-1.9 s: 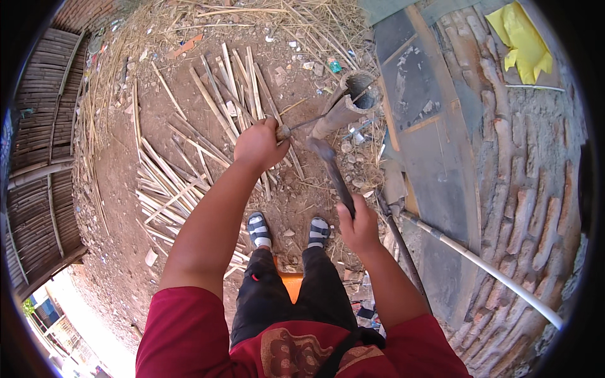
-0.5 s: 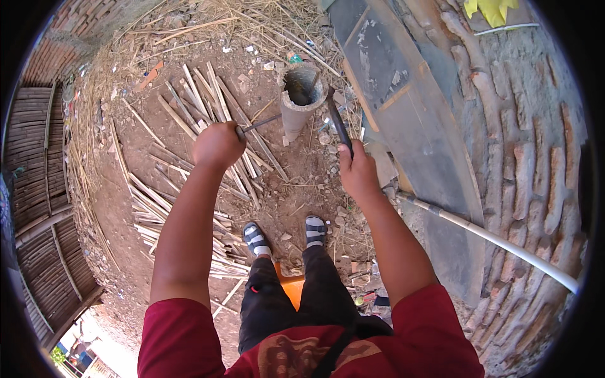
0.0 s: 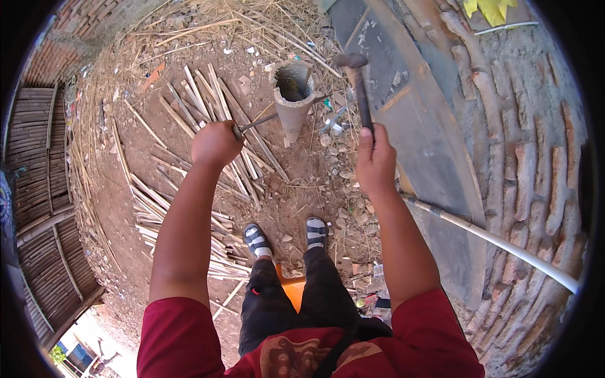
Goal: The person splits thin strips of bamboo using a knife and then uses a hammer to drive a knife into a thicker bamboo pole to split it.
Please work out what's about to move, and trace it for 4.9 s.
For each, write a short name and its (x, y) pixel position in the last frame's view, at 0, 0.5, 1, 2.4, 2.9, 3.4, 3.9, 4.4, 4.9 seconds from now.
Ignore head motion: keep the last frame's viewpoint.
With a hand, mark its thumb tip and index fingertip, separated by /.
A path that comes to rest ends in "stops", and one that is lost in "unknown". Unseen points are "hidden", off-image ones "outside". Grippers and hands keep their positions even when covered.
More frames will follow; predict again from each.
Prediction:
long knife with wooden handle: (264, 120) (262, 122) (255, 123) (256, 127) (253, 134) (258, 128) (259, 128) (251, 135) (255, 135)
hammer with dark handle: (363, 97) (342, 121) (347, 122) (334, 127) (351, 106) (327, 129) (322, 180) (289, 155) (285, 159)
thick bamboo pole: (293, 110) (290, 113) (280, 111) (283, 117) (282, 123) (287, 117) (291, 112) (290, 111) (300, 111)
left hand: (239, 139)/(231, 134) (235, 142)/(226, 139) (230, 142)/(223, 141) (226, 140)/(224, 142) (229, 150)/(223, 149) (229, 145)/(224, 146) (230, 147)/(229, 146) (230, 152)/(232, 149) (235, 153)/(236, 150)
right hand: (359, 133)/(363, 134) (349, 147)/(352, 148) (351, 146)/(354, 151) (340, 144)/(346, 149) (345, 143)/(347, 147) (336, 146)/(341, 149) (333, 204)/(334, 200) (294, 184)/(302, 180) (290, 190)/(297, 182)

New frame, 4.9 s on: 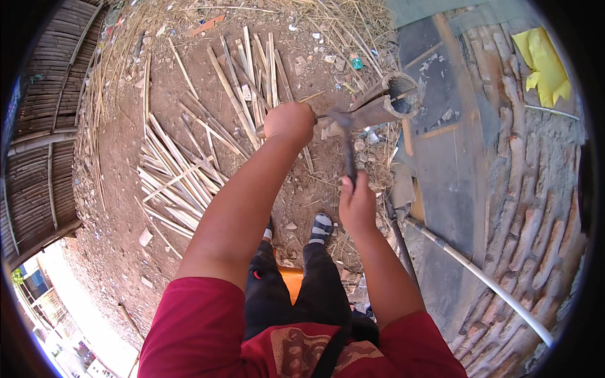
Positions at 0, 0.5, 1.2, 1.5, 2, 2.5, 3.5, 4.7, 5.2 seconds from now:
long knife with wooden handle: (321, 116) (290, 124) (180, 162) (190, 157) (229, 175) (220, 239) (257, 195) (246, 194) (251, 192)
hammer with dark handle: (348, 149) (392, 240) (377, 288) (378, 274) (398, 282) (387, 270) (321, 211) (368, 211) (329, 205)
thick bamboo pole: (372, 111) (332, 104) (168, 130) (187, 131) (248, 163) (241, 233) (282, 191) (270, 187) (275, 186)
left hand: (297, 127)/(295, 124) (268, 147)/(250, 144) (171, 196)/(158, 203) (186, 190)/(175, 193) (217, 203)/(205, 199) (208, 254)/(192, 251) (236, 210)/(224, 202) (224, 211)/(215, 204) (226, 210)/(215, 203)
right hand: (345, 179)/(350, 175) (389, 264)/(390, 262) (375, 308)/(370, 309) (366, 295)/(368, 295) (381, 294)/(386, 295) (377, 279)/(379, 280) (327, 227)/(331, 216) (353, 227)/(352, 213) (327, 221)/(332, 213)

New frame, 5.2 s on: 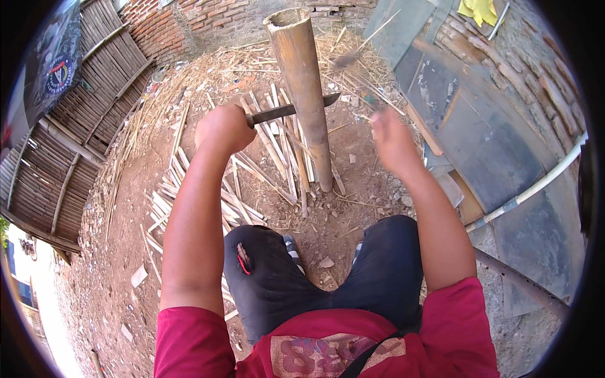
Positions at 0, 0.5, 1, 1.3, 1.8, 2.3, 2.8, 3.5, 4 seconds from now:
long knife with wooden handle: (280, 112) (305, 111) (302, 106) (291, 108) (298, 109) (294, 108) (291, 108) (291, 112) (288, 113)
hammer with dark handle: (367, 90) (408, 108) (333, 120) (340, 78) (319, 123) (344, 96) (347, 87) (342, 89) (342, 85)
thick bamboo pole: (307, 99) (338, 102) (337, 101) (323, 104) (335, 101) (327, 102) (322, 106) stops
left hand: (247, 135)/(236, 131) (267, 131)/(255, 118) (268, 126)/(257, 121) (256, 128)/(247, 125) (267, 127)/(254, 123) (257, 129)/(255, 125) (258, 131)/(247, 127) (259, 133)/(246, 129) (248, 137)/(243, 135)
right hand: (372, 114)/(376, 123) (408, 144)/(399, 149) (347, 145)/(350, 143) (341, 135)/(347, 131) (332, 147)/(341, 148) (357, 133)/(361, 132) (353, 135)/(356, 135) (358, 125)/(367, 130) (353, 132)/(359, 130)

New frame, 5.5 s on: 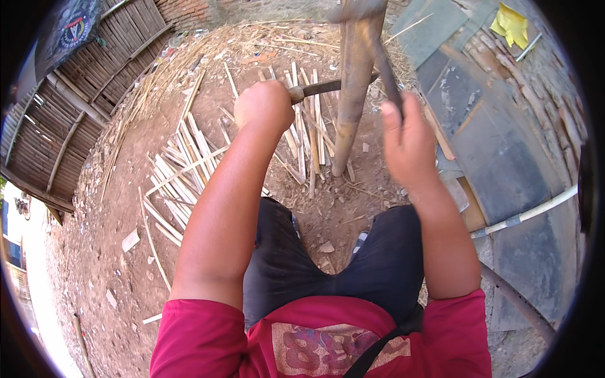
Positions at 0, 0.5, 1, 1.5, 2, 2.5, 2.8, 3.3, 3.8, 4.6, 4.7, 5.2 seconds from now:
hammer with dark handle: (383, 62) (350, 106) (354, 79) (385, 90) (402, 84) (410, 70) (394, 91) (405, 85) (435, 35) (430, 22) (423, 41) (386, 83)
thick bamboo pole: (354, 83) (352, 81) (346, 83) (347, 80) (353, 79) (350, 78) (350, 81) (344, 81) stops
left hand: (280, 108)/(274, 105) (281, 106)/(274, 103) (279, 111)/(271, 108) (286, 119)/(273, 115) (293, 107)/(279, 105) (284, 106)/(276, 103) (284, 105)/(276, 102) (283, 107)/(272, 105) (280, 112)/(270, 109) stops
right hand: (373, 116)/(380, 114) (364, 132)/(369, 128) (369, 112)/(376, 110) (402, 131)/(399, 132) (418, 101)/(422, 109) (422, 94)/(428, 102) (410, 102)/(418, 110) (418, 105)/(423, 112) (438, 64)/(440, 76) (430, 53)/(436, 65) (418, 71)/(426, 78) (404, 93)/(413, 98)

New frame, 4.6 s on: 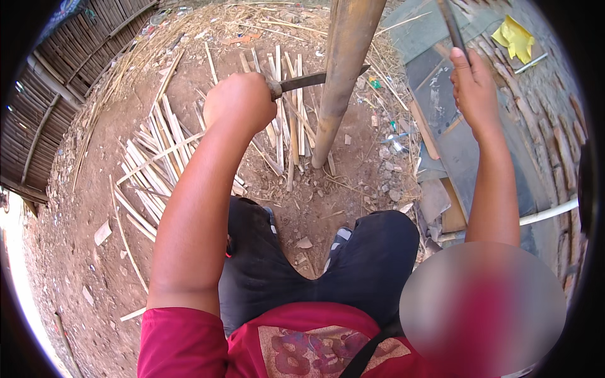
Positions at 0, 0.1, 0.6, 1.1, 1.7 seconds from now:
hammer with dark handle: (451, 24) (440, 41) (390, 79) (417, 54) (429, 60)
right hand: (446, 56)/(448, 69) (430, 72)/(435, 81) (410, 93)/(416, 99) (428, 83)/(430, 96) (427, 88)/(430, 97)

